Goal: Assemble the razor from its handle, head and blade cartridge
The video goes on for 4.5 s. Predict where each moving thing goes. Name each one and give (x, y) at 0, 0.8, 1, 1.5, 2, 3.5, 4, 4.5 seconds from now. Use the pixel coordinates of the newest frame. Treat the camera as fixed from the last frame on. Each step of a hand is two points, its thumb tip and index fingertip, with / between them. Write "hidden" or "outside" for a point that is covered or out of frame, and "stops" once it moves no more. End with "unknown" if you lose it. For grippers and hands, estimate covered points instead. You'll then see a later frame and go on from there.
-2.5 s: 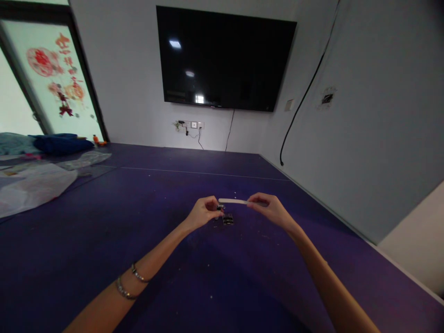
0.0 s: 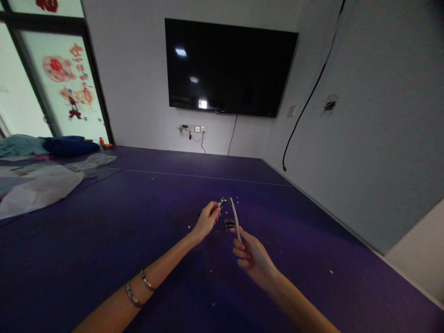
white toothbrush: (236, 218) (239, 219) (236, 222) (235, 224) (237, 221) (232, 223) (230, 224) (256, 198)
right hand: (238, 228)/(232, 232) (240, 229)/(235, 232) (237, 231)/(232, 234) (237, 232)/(231, 235) (237, 230)/(232, 232) (233, 231)/(228, 235) (230, 235)/(225, 238) (256, 202)/(253, 221)

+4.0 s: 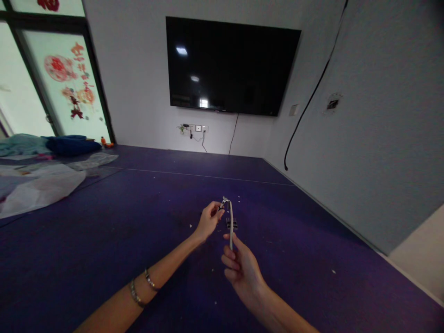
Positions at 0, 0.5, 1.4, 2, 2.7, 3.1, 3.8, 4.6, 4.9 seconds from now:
white toothbrush: (232, 223) (258, 197) (243, 210) (243, 211) (246, 212) (245, 212) (245, 211) (240, 213) (241, 214)
black and silver razor handle: (221, 205) (221, 204) (222, 207) (224, 210) (227, 215) (227, 217) (228, 213) (220, 211) (221, 211)
left hand: (224, 210)/(223, 210) (224, 208)/(223, 205) (223, 210)/(226, 212) (227, 212)/(228, 215) (231, 214)/(232, 217) (230, 214)/(232, 219) (231, 213)/(231, 219) (226, 214)/(231, 213) (225, 214)/(229, 213)
right hand: (232, 234)/(227, 237) (258, 201)/(255, 220) (249, 211)/(259, 226) stops

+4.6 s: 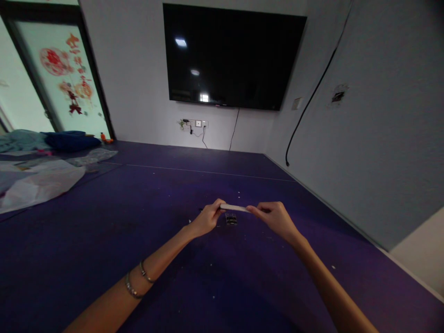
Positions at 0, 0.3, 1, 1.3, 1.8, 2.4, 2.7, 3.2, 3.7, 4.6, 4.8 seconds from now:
white toothbrush: (239, 209) (241, 210) (243, 213) (243, 211) (235, 204) (227, 210) (224, 215) (226, 214) (229, 208) (235, 207) (240, 204)
left hand: (225, 210)/(230, 209) (224, 210)/(228, 209) (224, 208)/(227, 208) (223, 206)/(226, 207) (220, 201)/(221, 203) (220, 203)/(221, 205) (222, 203)/(223, 205) (222, 205)/(224, 207) (222, 203)/(222, 204) (220, 202)/(219, 205) (219, 206)/(220, 209)
right hand: (249, 208)/(258, 220) (251, 208)/(260, 220) (252, 208)/(262, 220) (252, 210)/(263, 222) (237, 213)/(232, 215) (225, 223)/(222, 227) (224, 225)/(221, 231) (224, 228)/(221, 233) (227, 222)/(225, 228) (233, 219)/(229, 223) (239, 207)/(236, 211)

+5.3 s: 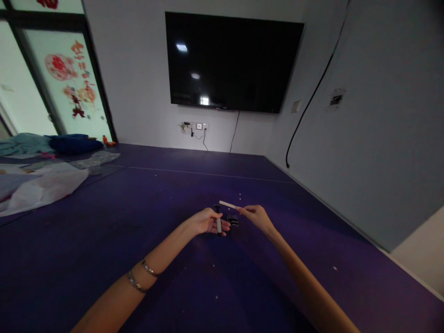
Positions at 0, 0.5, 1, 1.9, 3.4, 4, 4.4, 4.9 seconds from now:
white toothbrush: (234, 207) (229, 208) (233, 206) (233, 206) (240, 201) (246, 206) (230, 236) (225, 242)
black and silver razor handle: (219, 223) (218, 226) (220, 225) (217, 232) (218, 229) (209, 209) (210, 212) (211, 215)
left hand: (221, 216)/(227, 222) (222, 220)/(225, 227) (226, 218)/(225, 224) (226, 224)/(222, 225) (225, 220)/(222, 220) (214, 203)/(213, 201) (216, 206)/(217, 204) (218, 210)/(218, 207)
right hand: (239, 208)/(240, 216) (235, 208)/(236, 212) (239, 207)/(239, 211) (238, 208)/(238, 211) (245, 206)/(243, 207) (244, 204)/(242, 207) (229, 226)/(231, 233) (226, 232)/(227, 234)

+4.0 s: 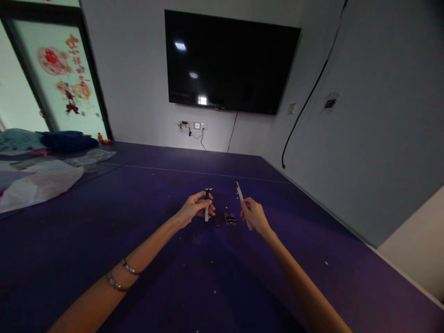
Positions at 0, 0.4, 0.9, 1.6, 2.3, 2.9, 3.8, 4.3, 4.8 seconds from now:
white toothbrush: (243, 204) (227, 233) (223, 239) stops
black and silver razor handle: (207, 207) (208, 210) (209, 213) (211, 220) (210, 221) (211, 222) (214, 219) (217, 221) (218, 223)
blue-black razor blade cartridge: hidden hidden hidden hidden (229, 217) (229, 208) (222, 203) stops
left hand: (212, 201)/(211, 199) (214, 204)/(215, 202) (216, 208)/(216, 205) (218, 215)/(218, 213) (217, 216)/(218, 214) (217, 216)/(218, 214) (224, 223)/(215, 218) (227, 224)/(218, 220) (228, 225)/(221, 225)
right hand: (241, 202)/(239, 205) (226, 225)/(228, 231) (223, 230)/(224, 232) (235, 216)/(232, 217) (232, 219)/(229, 218) (234, 210)/(230, 210) (228, 206)/(226, 203) (226, 209)/(223, 204) (226, 210)/(223, 205)

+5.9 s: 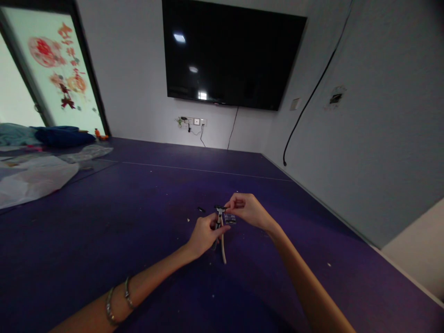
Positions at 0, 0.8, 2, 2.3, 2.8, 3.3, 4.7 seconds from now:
black and silver razor handle: (218, 225) (213, 219) (215, 222) (215, 228) (213, 232) stops
blue-black razor blade cartridge: (219, 207) (216, 199) (213, 207) (214, 214) (213, 214) (214, 215) hidden
black razor head: (201, 210) (201, 210) (201, 210) (201, 210) (201, 210) (201, 210) (228, 206)
left hand: (230, 227)/(224, 226) (223, 215)/(217, 215) unknown
right hand: (226, 211)/(233, 210) (229, 203)/(229, 199) (215, 227)/(219, 236) (215, 231)/(220, 240) (216, 231)/(220, 239) (238, 219)/(241, 226) (233, 207)/(231, 207)

